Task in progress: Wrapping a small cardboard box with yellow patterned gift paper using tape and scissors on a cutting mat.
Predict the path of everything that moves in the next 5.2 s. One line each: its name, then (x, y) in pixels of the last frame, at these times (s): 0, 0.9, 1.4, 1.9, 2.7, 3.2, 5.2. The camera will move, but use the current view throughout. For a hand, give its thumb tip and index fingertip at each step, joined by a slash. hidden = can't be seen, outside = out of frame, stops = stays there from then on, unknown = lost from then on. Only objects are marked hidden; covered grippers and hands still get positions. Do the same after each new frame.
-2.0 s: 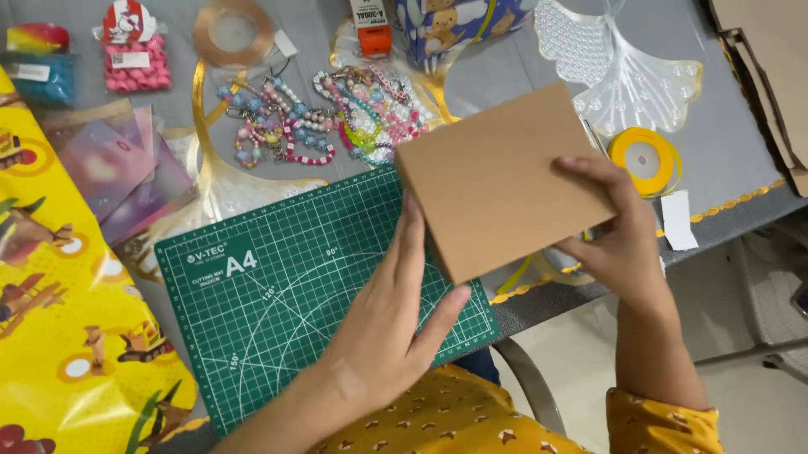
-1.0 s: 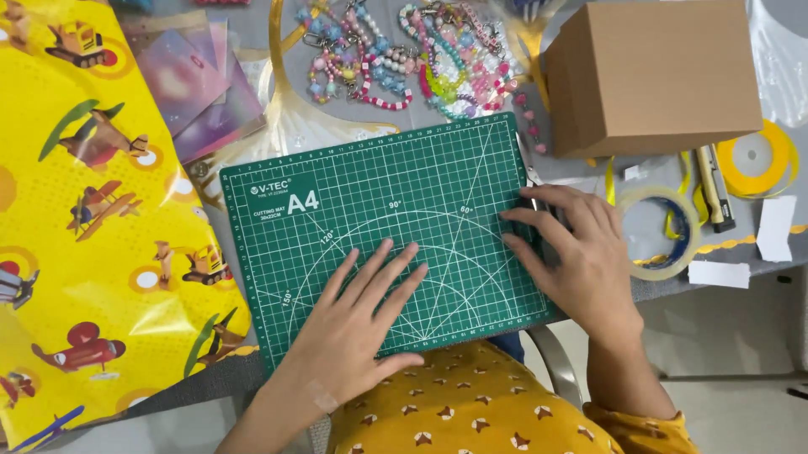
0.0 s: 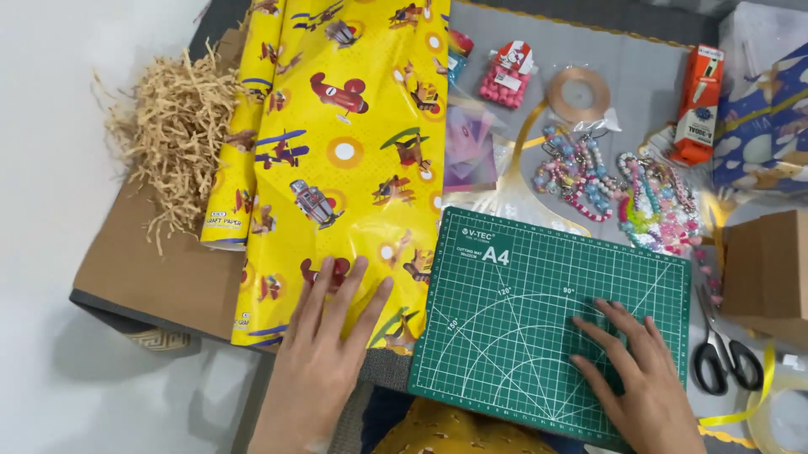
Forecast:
small brown cardboard box: (770, 275) (770, 275) (770, 275) (770, 275) (770, 275) (789, 280) (766, 245)
yellow patterned gift paper sheet: (347, 170) (480, 277) (649, 248) (572, 262) stops
left hand: (362, 326)/(390, 280) (271, 270)/(257, 187) (513, 369)/(497, 308) outside (457, 432)/(524, 357) outside/(534, 378) (475, 453)/(499, 380)
right hand: (579, 366)/(577, 318) (615, 301)/(573, 242) (593, 234)/(627, 119) (543, 355)/(513, 315) (756, 387)/(746, 340) (788, 285)/outside (757, 348)/outside

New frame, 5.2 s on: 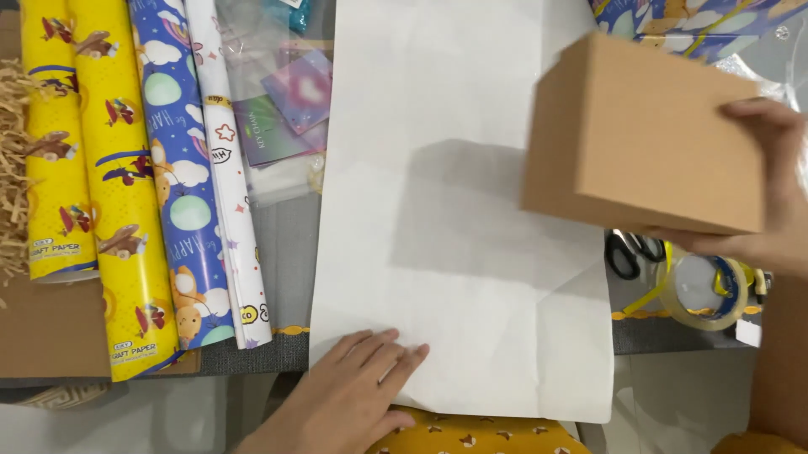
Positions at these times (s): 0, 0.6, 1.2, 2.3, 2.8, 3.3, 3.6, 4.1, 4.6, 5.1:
small brown cardboard box: (646, 136) (486, 188) (490, 189) (497, 247) (478, 229) (455, 229) (455, 229) (455, 229) hidden hidden
yellow patterned gift paper sheet: (461, 202) (461, 202) (461, 202) (487, 301) (500, 256) (493, 246) (488, 237) (482, 238) stops
small piece of clear tape: hidden (359, 232) (364, 238) (371, 309) (337, 280) (275, 279) hidden hidden hidden (407, 416)
left hand: (414, 416)/(423, 339) (460, 186)/(451, 114) (470, 224)/(460, 128) (436, 315)/(497, 211) (445, 281)/(480, 205) (384, 232)/(429, 218) (337, 339)/(335, 305) (315, 295)/(319, 319) (403, 314)/(380, 292) (508, 363)/(506, 290)
right hand: (641, 241)/(694, 122) (535, 217)/(529, 151) (468, 389)/(461, 340) outside/(535, 417) (530, 216)/(532, 203) (519, 211)/(514, 198) (504, 208)/(505, 194) (503, 200)/(518, 186) (506, 201)/(511, 188) (461, 205)/(474, 188)

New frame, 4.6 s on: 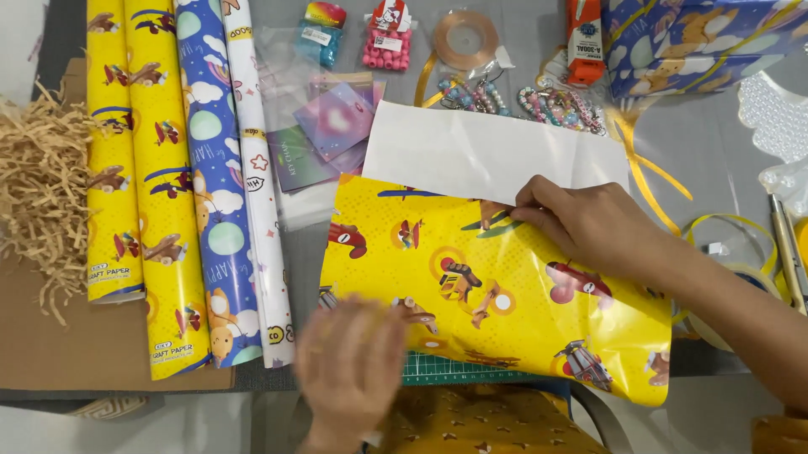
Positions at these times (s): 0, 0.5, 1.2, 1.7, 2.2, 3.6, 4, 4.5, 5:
yellow patterned gift paper sheet: (492, 252) (495, 258) (492, 258) (491, 261) (477, 280) (469, 283) (471, 277) (484, 271) (479, 272)
small piece of clear tape: hidden (425, 432) (430, 420) (391, 408) (369, 383) (422, 362) (426, 344) (433, 322) (428, 314)
left hand: (420, 330)/(397, 308) (525, 380)/(522, 306) (532, 379)/(525, 299) (439, 302)/(459, 257) (447, 291)/(458, 237) (535, 344)/(528, 255) (540, 341)/(514, 261) (545, 309)/(504, 249) (536, 286)/(508, 245)
right hand: (521, 217)/(526, 204) (475, 222)/(488, 205) (506, 225)/(524, 220) (525, 223)/(550, 234) (522, 261)/(526, 262) (469, 172)/(468, 175) (578, 221)/(601, 206) (594, 178)/(608, 180) (569, 176)/(582, 159)

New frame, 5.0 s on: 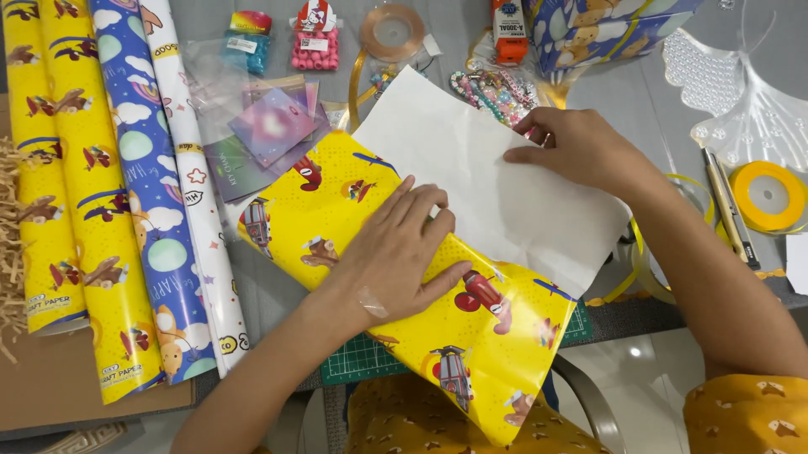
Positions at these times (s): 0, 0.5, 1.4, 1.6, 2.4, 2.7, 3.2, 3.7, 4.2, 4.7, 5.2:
yellow patterned gift paper sheet: (429, 259) (432, 250) (407, 280) (420, 279) (424, 267) (419, 267) (430, 266) (429, 268) (434, 272) (440, 265) (433, 270)
small piece of clear tape: (372, 304) (391, 299) (349, 429) (359, 414) (331, 403) (344, 387) (350, 388) (356, 389) (361, 390) (327, 405) (238, 359)
left hand: (472, 264)/(447, 227) (480, 256)/(461, 214) (448, 369)/(436, 277) (440, 343)/(437, 278) (437, 335)/(425, 276) (452, 334)/(437, 259) (470, 364)/(439, 261) (469, 362)/(439, 262) (469, 358)/(441, 261) (424, 348)/(394, 254) (270, 251)/(234, 225)
right hand: (508, 154)/(522, 136) (479, 136)/(501, 129) (466, 252)/(460, 235) (448, 281)/(444, 270) (466, 319)/(435, 281) (487, 311)/(456, 275) (571, 289)/(572, 277) (591, 312)/(598, 300) (662, 269)/(657, 275) (426, 243)/(429, 199) (423, 253)/(452, 227)

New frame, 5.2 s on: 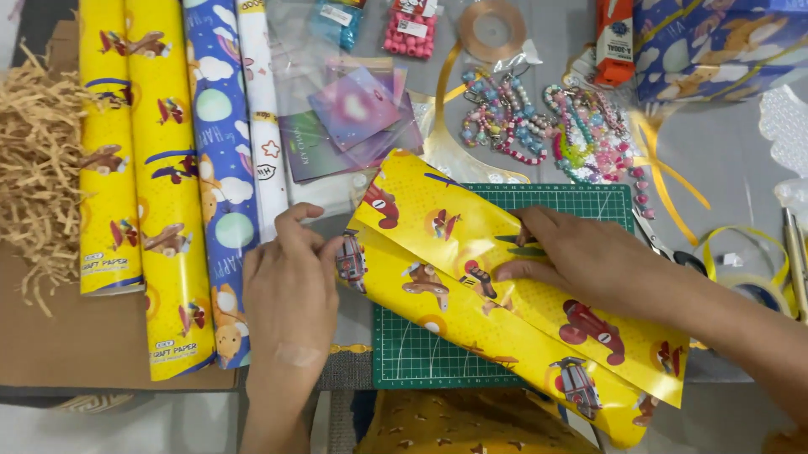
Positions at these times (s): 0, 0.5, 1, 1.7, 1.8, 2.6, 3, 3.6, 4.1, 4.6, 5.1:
yellow patterned gift paper sheet: (511, 293) (511, 285) (504, 285) (502, 286) (501, 288) (501, 284) (508, 294) (503, 292) (502, 277) stops
small piece of clear tape: (298, 356) hidden hidden (398, 417) (396, 406) (407, 403) (408, 406) (409, 409) (514, 320) (499, 301) (499, 305)
left hand: (338, 244)/(310, 211) (493, 371)/(505, 334) (504, 354)/(513, 315) (498, 346)/(499, 306) (499, 338)/(500, 291) (497, 315)/(498, 297) (480, 312)/(503, 294) (513, 350)/(499, 297) (503, 349)/(495, 305) (503, 350)/(488, 312) (501, 352)/(491, 310)
right hand: (498, 271)/(523, 246) (537, 263)/(526, 213) (532, 277)/(523, 214) (510, 303)/(519, 208) (510, 303)/(518, 207) (495, 451)/(477, 407) (425, 413)/(401, 405) (437, 424)/(426, 429) (519, 343)/(525, 341) (520, 323)/(506, 309) (503, 327)/(508, 325)

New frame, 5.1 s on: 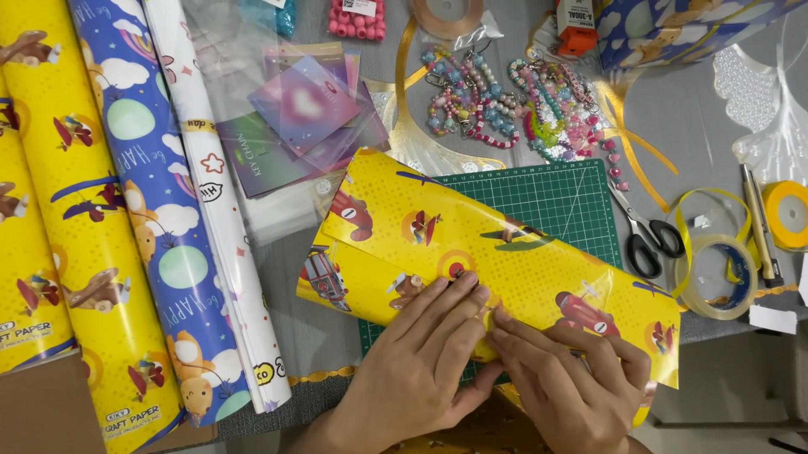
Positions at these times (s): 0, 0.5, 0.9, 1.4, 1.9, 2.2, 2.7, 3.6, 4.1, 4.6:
yellow patterned gift paper sheet: (487, 277) (490, 280) (489, 277) (487, 277) (490, 277) (493, 280) (493, 282) (453, 284) (488, 276) (483, 282)
left hand: (501, 360)/(487, 318) (503, 361)/(486, 317) (504, 359)/(486, 314) (503, 358)/(485, 314) (498, 363)/(485, 312) (512, 385)/(489, 315) (316, 282)/(253, 258) (547, 384)/(551, 260) (549, 355)/(558, 250) (541, 359)/(565, 247)
right hand: (499, 332)/(504, 330) (530, 308)/(536, 311) (512, 302)/(507, 305) (496, 320)/(550, 307) (489, 357)/(530, 328) (512, 406)/(525, 373) (638, 377)/(677, 327) (586, 354)/(595, 284) (655, 294)/(639, 288) (535, 349)/(552, 286)

